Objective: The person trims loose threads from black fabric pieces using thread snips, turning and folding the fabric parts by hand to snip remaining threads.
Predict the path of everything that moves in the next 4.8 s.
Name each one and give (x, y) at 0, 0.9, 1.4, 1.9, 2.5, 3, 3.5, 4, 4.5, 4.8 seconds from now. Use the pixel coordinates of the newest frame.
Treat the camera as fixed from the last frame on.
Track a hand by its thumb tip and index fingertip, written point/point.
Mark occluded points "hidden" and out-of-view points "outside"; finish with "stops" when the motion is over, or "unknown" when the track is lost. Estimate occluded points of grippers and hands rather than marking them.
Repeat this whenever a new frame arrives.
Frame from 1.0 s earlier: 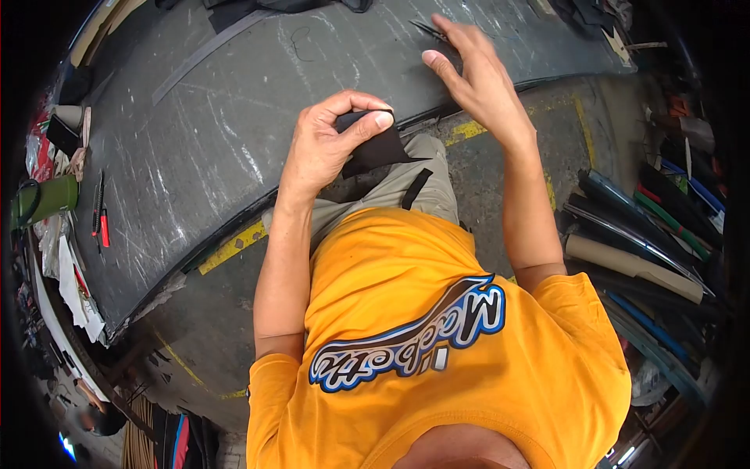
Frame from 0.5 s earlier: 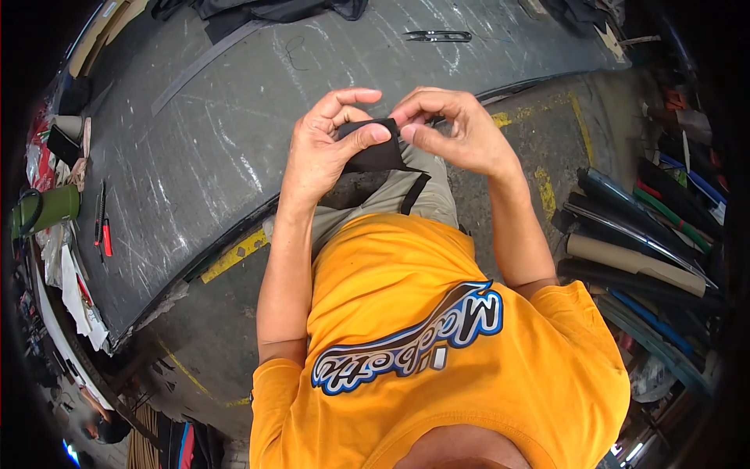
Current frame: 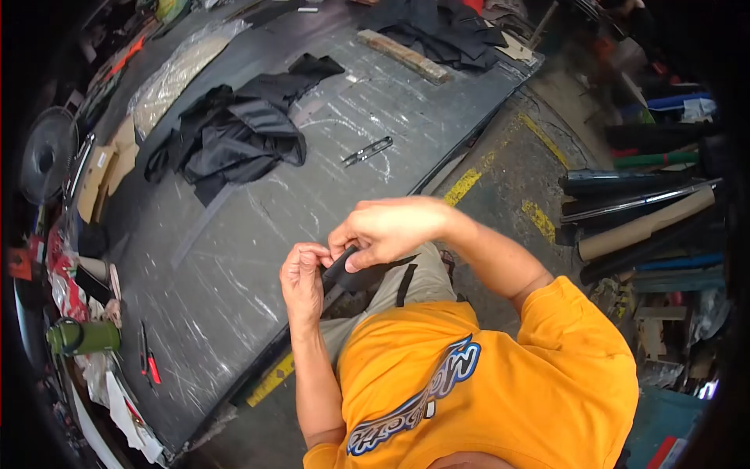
black thread snips: (368, 151) (368, 151) (368, 151) (368, 151) (378, 145) (391, 117) (347, 199) (347, 204) (346, 207) (335, 204)
small folded black fabric piece: (345, 272) (452, 43) hidden hidden hidden hidden hidden hidden hidden hidden
long curved black fabric piece: (265, 132) (265, 132) (265, 132) (265, 132) (331, 205) (344, 200) (348, 209) (344, 228) (335, 227) (335, 229)
left hand: (319, 252)/(326, 252) (317, 238)/(314, 232) (340, 232)/(336, 220) (329, 163)/(305, 134) (315, 286)/(301, 269) (346, 263)/(335, 239) (315, 228)/(310, 221) (290, 236)/(297, 237) stops
right hand: (348, 267)/(344, 252) (464, 54)/(468, 61) (429, 100)/(431, 100) (430, 101)/(433, 102) (378, 145)/(372, 129) (399, 122)/(397, 110) (350, 207)/(344, 194) (357, 208)/(355, 217) (352, 209)/(351, 209) (340, 210)/(341, 217)

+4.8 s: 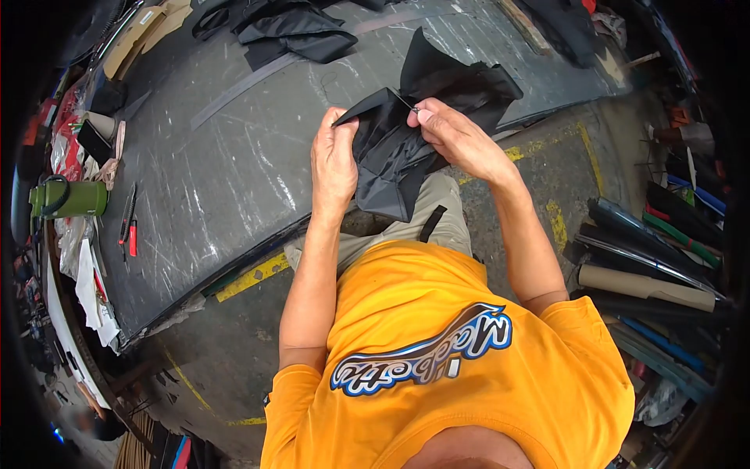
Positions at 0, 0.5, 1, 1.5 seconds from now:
black thread snips: (411, 108) (416, 103) (522, 31) (515, 60)
long curved black fabric piece: (404, 131) (402, 133) (412, 104) (408, 106)
left hand: (347, 118)/(353, 124) (345, 116)/(349, 124) (332, 113)/(338, 117) (334, 116)/(338, 112)
right hand: (420, 114)/(413, 123) (429, 108)/(421, 129) (526, 45)/(510, 39) (533, 68)/(534, 60)

